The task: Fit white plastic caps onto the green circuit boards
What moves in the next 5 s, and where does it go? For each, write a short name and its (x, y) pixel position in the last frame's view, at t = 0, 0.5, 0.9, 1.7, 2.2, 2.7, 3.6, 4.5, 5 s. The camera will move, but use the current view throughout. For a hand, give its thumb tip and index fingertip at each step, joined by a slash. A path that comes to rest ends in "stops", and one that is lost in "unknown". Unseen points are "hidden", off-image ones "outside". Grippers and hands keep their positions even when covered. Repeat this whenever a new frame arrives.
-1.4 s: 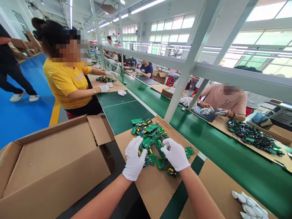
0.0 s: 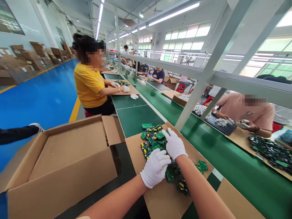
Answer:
long green circuit board strip: (165, 145) (165, 145) (165, 145) (165, 145) (165, 145) (165, 145) (167, 142) (185, 178) (178, 171)
left hand: (167, 163)/(173, 162) (167, 165)/(173, 165) (170, 154)/(168, 144) (180, 156)/(178, 155) (176, 159)/(175, 151) (185, 172)/(179, 162) (162, 155)/(166, 145) (178, 181)/(176, 170) (172, 171)/(169, 167)
right hand: (170, 143)/(163, 132) (176, 140)/(174, 135) (180, 158)/(175, 150) (194, 159)/(193, 156) (189, 163)/(192, 162) (199, 177)/(191, 164) (193, 168)/(190, 162) (198, 159)/(203, 174) (203, 154)/(195, 163)

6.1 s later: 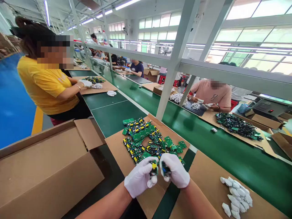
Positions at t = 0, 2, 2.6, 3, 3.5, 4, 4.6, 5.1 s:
long green circuit board strip: (154, 168) (161, 171) hidden hidden hidden hidden hidden hidden
circuit board strip with yellow components: hidden hidden (142, 128) (141, 131) (161, 147) (157, 159) (157, 160) (154, 163)
left hand: (154, 163)/(158, 159) (172, 182)/(169, 172) (147, 138)/(151, 132) (140, 140)/(141, 135) (145, 152)/(150, 158) (150, 163)/(147, 151) (151, 159)/(149, 154) (157, 165)/(155, 159)
right hand: (159, 155)/(161, 169) (169, 164)/(168, 168) (168, 147)/(167, 142) (171, 150)/(169, 145) (175, 147)/(171, 145) (170, 150)/(170, 157) (174, 151)/(170, 159) (159, 152)/(162, 160)

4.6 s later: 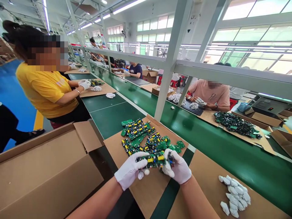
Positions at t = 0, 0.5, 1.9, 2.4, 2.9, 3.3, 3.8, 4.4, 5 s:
short green circuit board strip: hidden hidden hidden (154, 137) (150, 144) (154, 142) hidden hidden hidden
left hand: (148, 159)/(147, 154) (154, 164)/(153, 159) (160, 169)/(163, 160) (159, 167)/(162, 161) (151, 150)/(148, 145) (155, 145)/(157, 145) (161, 155)/(163, 151) (158, 154)/(163, 151) (165, 153)/(162, 156)
right hand: (170, 150)/(167, 159) (156, 152)/(160, 159) (160, 135)/(157, 137) (153, 134)/(158, 134) (151, 141)/(155, 142) (158, 137)/(160, 143) (152, 127)/(155, 125) (153, 127)/(158, 129) (165, 144)/(167, 151)

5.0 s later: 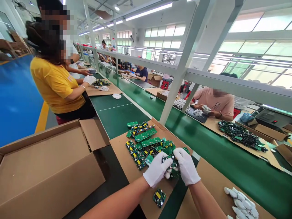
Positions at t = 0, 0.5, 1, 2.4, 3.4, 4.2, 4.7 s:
long circuit board strip with yellow components: (135, 155) (135, 155) (135, 155) (135, 155) (135, 155) (143, 160) (152, 168)
left hand: (174, 157)/(169, 160) (162, 144)/(163, 135) (149, 136)/(150, 137) (159, 158)/(162, 156) (130, 147)/(129, 141) (130, 155)/(124, 159) (144, 167)/(143, 165)
right hand: (173, 148)/(174, 156) (181, 140)/(176, 137) (184, 157)/(181, 152) (167, 150)/(166, 162) (158, 161)/(159, 149) (155, 162)/(155, 158) unknown

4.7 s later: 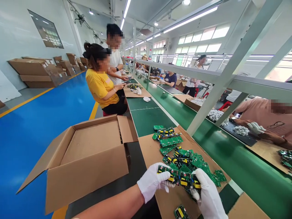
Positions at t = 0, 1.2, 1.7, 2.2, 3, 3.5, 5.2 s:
long circuit board strip with yellow components: (179, 178) (189, 180) (184, 178) (183, 164) hidden hidden hidden
long green circuit board strip: (171, 141) (171, 141) (171, 141) (171, 141) (171, 141) (171, 141) (180, 164)
left hand: (172, 173)/(169, 170) (182, 176)/(181, 175) (179, 167)/(178, 174) (180, 163)/(180, 154) (177, 177)/(181, 163) (176, 176)/(180, 161) (177, 162)/(175, 161)

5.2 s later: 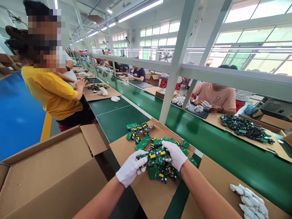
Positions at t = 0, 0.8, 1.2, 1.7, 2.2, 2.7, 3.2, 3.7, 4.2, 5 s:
long green circuit board strip: (154, 155) (151, 162) (151, 159) (156, 162) (156, 146) hidden hidden hidden hidden hidden
short green circuit board strip: (143, 144) (143, 144) (143, 144) (143, 144) (143, 144) (143, 144) (135, 141) (147, 155) (144, 160) (146, 153)
left hand: (147, 156)/(148, 155) (152, 161)/(151, 160) (152, 155)/(153, 154) (154, 152)/(158, 157) (155, 138)/(158, 138) (134, 149)/(143, 144) (136, 136)/(137, 139) (138, 153)/(143, 153) (141, 153)/(144, 155) (147, 147)/(149, 147)
right hand: (162, 140)/(164, 147) (154, 150)/(161, 158) (165, 136)/(164, 135) (156, 154)/(160, 156) (168, 139)/(167, 143) (170, 150)/(169, 141) (166, 152)/(165, 144) (157, 146)/(159, 153) (158, 143)/(158, 154) (162, 138)/(159, 148)

